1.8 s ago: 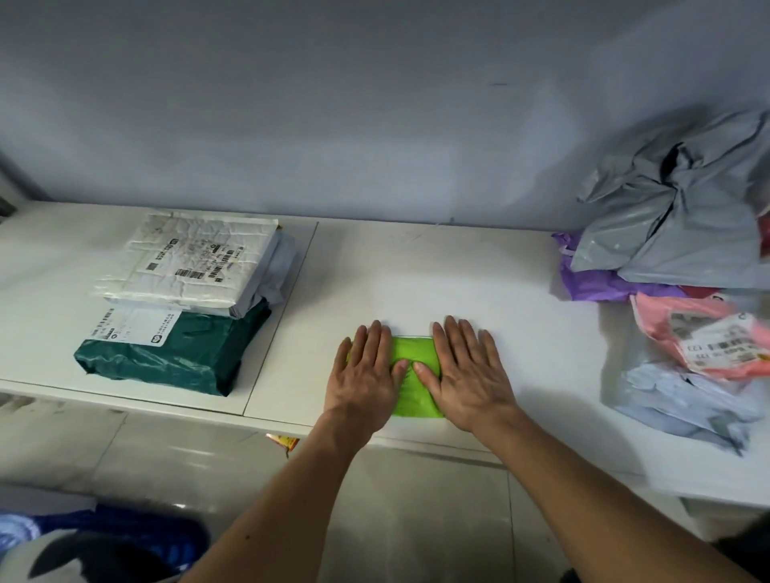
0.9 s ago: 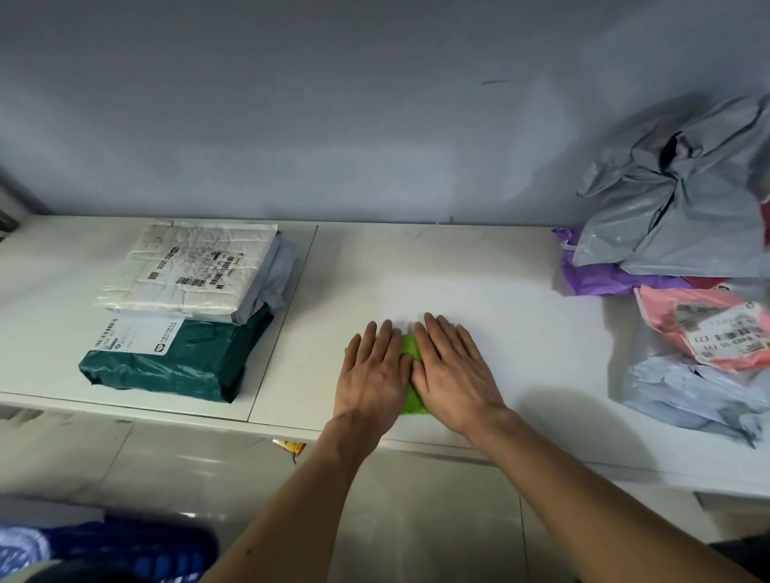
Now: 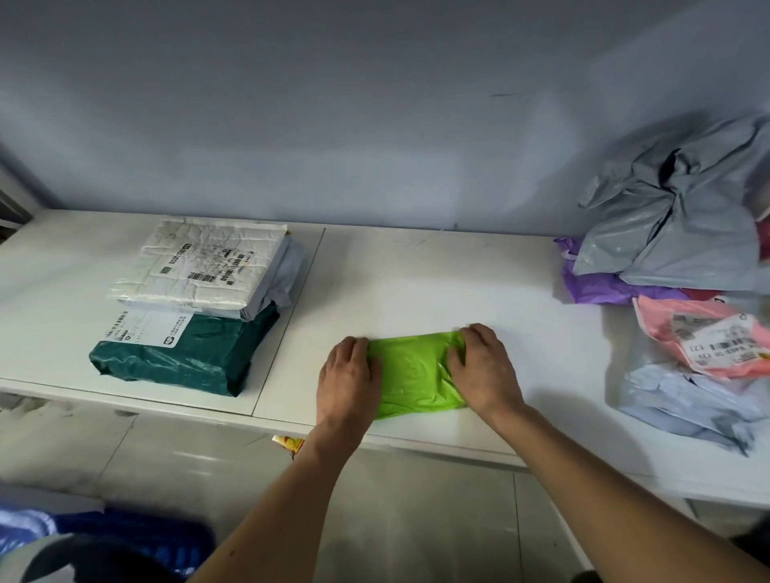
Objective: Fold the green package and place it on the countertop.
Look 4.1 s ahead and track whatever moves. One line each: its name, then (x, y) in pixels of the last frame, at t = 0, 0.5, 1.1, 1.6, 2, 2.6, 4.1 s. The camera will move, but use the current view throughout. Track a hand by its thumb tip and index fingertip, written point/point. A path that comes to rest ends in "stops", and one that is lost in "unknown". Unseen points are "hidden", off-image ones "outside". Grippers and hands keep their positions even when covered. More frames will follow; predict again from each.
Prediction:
lime green package: (413, 374) (402, 365) (395, 315) (421, 360) (422, 358) (421, 374) (419, 372)
left hand: (375, 358)/(366, 348) (451, 390)/(426, 338) (392, 302)/(398, 296) (404, 345)/(401, 327) (419, 352)/(413, 316) (414, 354)/(414, 343) (420, 369)/(410, 331)
right hand: (452, 346)/(463, 326) (439, 335)/(457, 316) (434, 315)/(433, 316) (440, 342)/(450, 313) (432, 348)/(438, 326) (431, 359)/(431, 337) (413, 375)/(433, 353)

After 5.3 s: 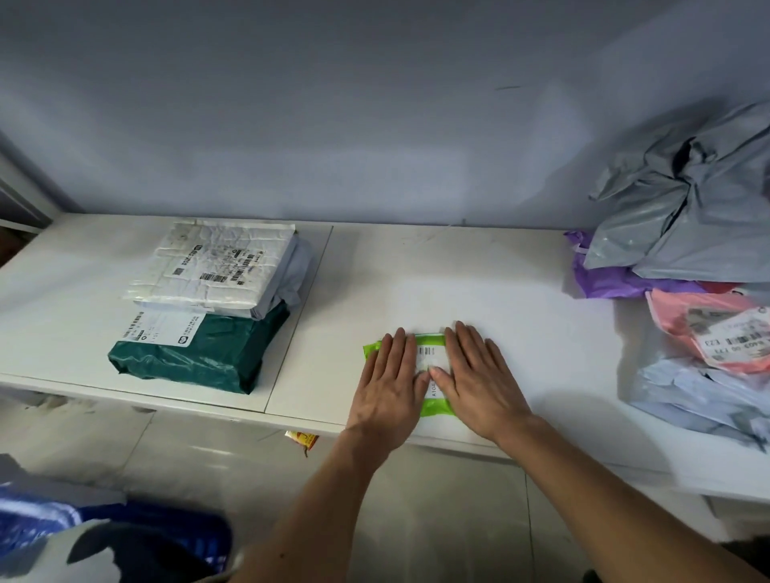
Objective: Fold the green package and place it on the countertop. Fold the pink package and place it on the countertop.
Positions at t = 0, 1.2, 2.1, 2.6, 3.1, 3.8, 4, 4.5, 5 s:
lime green package: (426, 375) (428, 353) (305, 273) (247, 262) (248, 271) (198, 269) stops
pink package: (715, 332) (715, 332) (715, 332) (715, 332) (715, 332) (715, 332) (715, 332) (715, 332) (673, 329)
left hand: (425, 373)/(409, 342) (391, 353)/(378, 360) (215, 274)/(209, 260) (150, 271)/(148, 254) (140, 261)/(146, 266) (442, 299)/(451, 295) (523, 302)/(525, 301) (619, 319)/(628, 319) (668, 318)/(668, 331)
right hand: (438, 365)/(449, 329) (461, 345)/(464, 342) (306, 282)/(307, 273) (244, 263)/(243, 250) (255, 259)/(260, 260) (489, 302)/(493, 304) (537, 294)/(536, 297) (639, 291)/(622, 293) (670, 312)/(685, 305)

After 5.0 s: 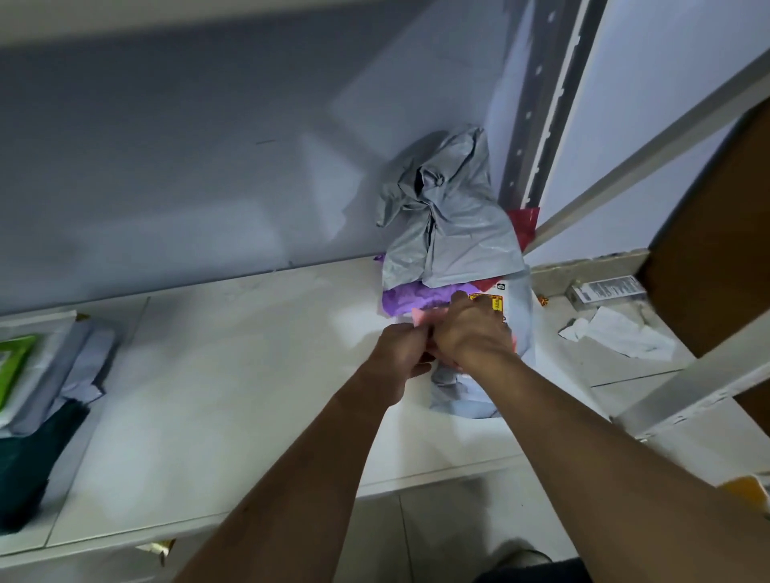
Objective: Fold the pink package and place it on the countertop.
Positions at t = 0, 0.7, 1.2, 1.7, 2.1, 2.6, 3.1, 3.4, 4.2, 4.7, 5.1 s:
pink package: (463, 327) (215, 359) (223, 404) (253, 417) (263, 416) (264, 416) (262, 416) (258, 418) (255, 422) (272, 418) (267, 420)
left hand: (438, 323)/(441, 335) (186, 365)/(196, 349) (169, 394)/(168, 402) (182, 406)/(166, 389) (238, 424)/(248, 380) (237, 424)/(249, 379) (234, 423)/(249, 378) (238, 418)/(243, 384) (262, 400)/(266, 365) (263, 422)/(255, 391) (240, 426)/(230, 394)
right hand: (440, 317)/(457, 306) (242, 352)/(246, 350) (264, 375)/(253, 380) (275, 365)/(297, 342) (257, 409)/(266, 381) (257, 405)/(268, 380) (250, 399)/(269, 382) (231, 407)/(257, 374) (268, 410)/(281, 375) (274, 416)/(286, 377) (274, 413)/(287, 378)

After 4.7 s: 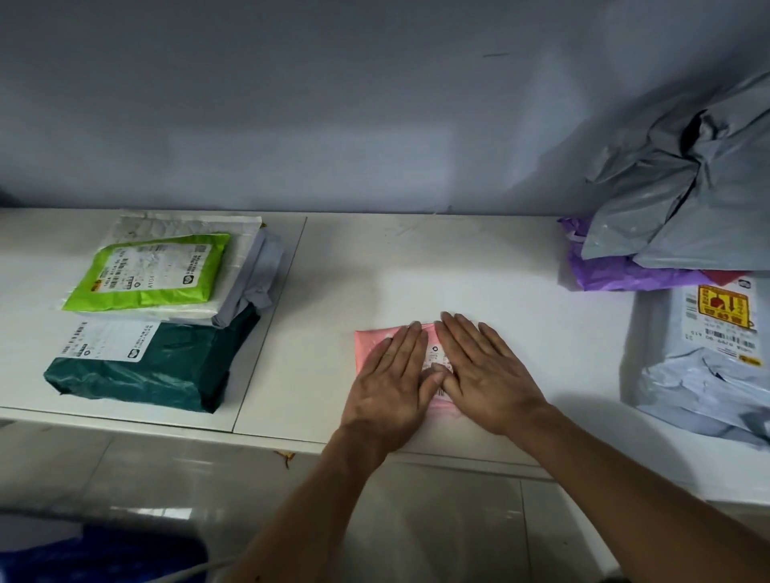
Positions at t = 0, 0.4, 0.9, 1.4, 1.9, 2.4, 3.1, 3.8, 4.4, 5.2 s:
pink package: (423, 367) (419, 368) (427, 358) (422, 358) (407, 366) (408, 364) (408, 363) (418, 384) (410, 384) (408, 376)
left hand: (432, 372)/(417, 337) (405, 369)/(393, 334) (394, 387)/(379, 351) (403, 372)/(391, 334) (388, 377)/(375, 341) (396, 361)/(389, 333) (394, 379)/(366, 331) (350, 392)/(360, 375) (337, 383)/(355, 390) (416, 387)/(409, 346)
right hand: (440, 367)/(446, 330) (440, 365)/(448, 331) (364, 361)/(367, 330) (392, 354)/(398, 317) (424, 362)/(439, 331) (414, 350)/(426, 315) (433, 359)/(448, 317) (477, 370)/(461, 365) (475, 366)/(467, 380) (421, 363)/(423, 344)

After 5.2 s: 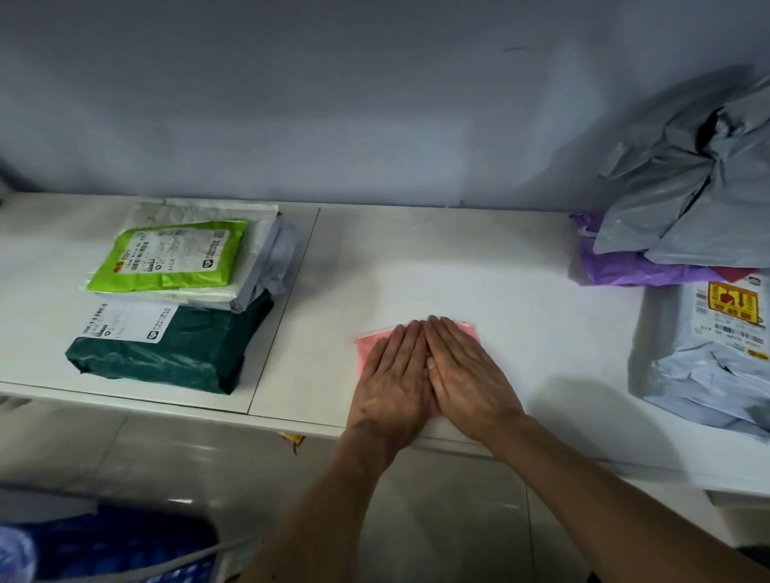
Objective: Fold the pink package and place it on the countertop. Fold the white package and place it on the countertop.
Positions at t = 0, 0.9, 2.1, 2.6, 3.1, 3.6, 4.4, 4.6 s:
pink package: (420, 364) (414, 366) (415, 355) (380, 323) (254, 257) (207, 248) (179, 250) (179, 250)
left hand: (428, 375)/(421, 335) (398, 380)/(388, 342) (360, 367)/(356, 368) (308, 329)/(312, 323) (149, 242)/(145, 232) (100, 248)/(94, 239) (254, 249)/(275, 258) (371, 271)/(383, 264)
right hand: (433, 351)/(435, 334) (406, 375)/(418, 338) (469, 366)/(458, 355) (432, 344)/(425, 332) (290, 271)/(285, 267) (226, 239)/(222, 244) (349, 265)/(341, 271) (440, 282)/(430, 287)

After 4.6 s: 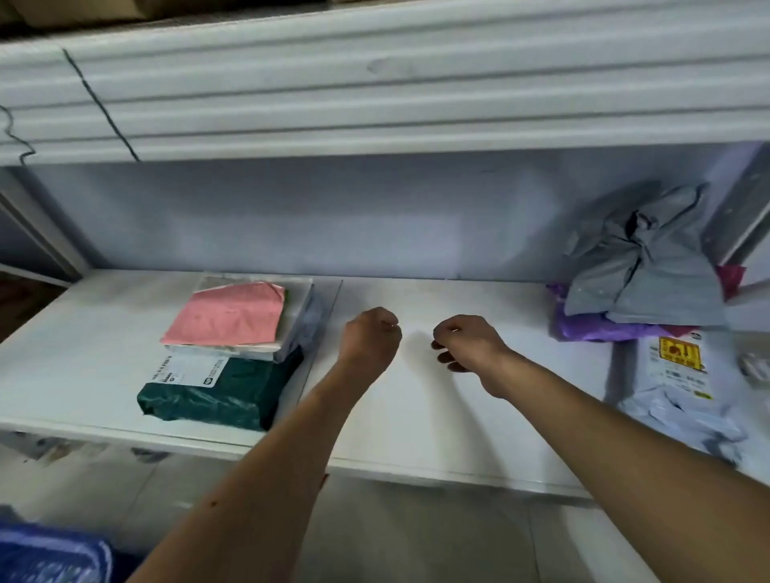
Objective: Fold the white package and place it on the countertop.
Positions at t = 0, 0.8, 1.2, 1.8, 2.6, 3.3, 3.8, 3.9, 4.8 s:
white package with yellow sticker: (680, 387) (671, 384) (598, 380) (465, 378) (421, 381) (417, 382) (419, 402) (419, 407) (424, 408)
large crumpled gray bag: (646, 264) (646, 264) (626, 269) (601, 304) stops
purple package: (590, 323) (590, 323) (557, 319) (517, 295) (510, 304) stops
red package: (728, 282) (728, 282) (722, 311) (582, 377) (605, 387) (623, 380) stops
left hand: (388, 326)/(397, 322) (631, 375)/(608, 361) (575, 370)/(557, 369) (444, 377)/(419, 355) (392, 387)/(374, 363) (430, 369)/(424, 341) (429, 396)/(415, 358) (421, 389)/(412, 358) (408, 392)/(386, 357)
right hand: (440, 334)/(433, 339) (675, 369)/(700, 365) (617, 378)/(646, 380) (473, 387)/(472, 398) (512, 347)/(541, 339) (433, 369)/(433, 341) (446, 400)/(449, 372) (444, 400)/(441, 370) (451, 391)/(461, 353)

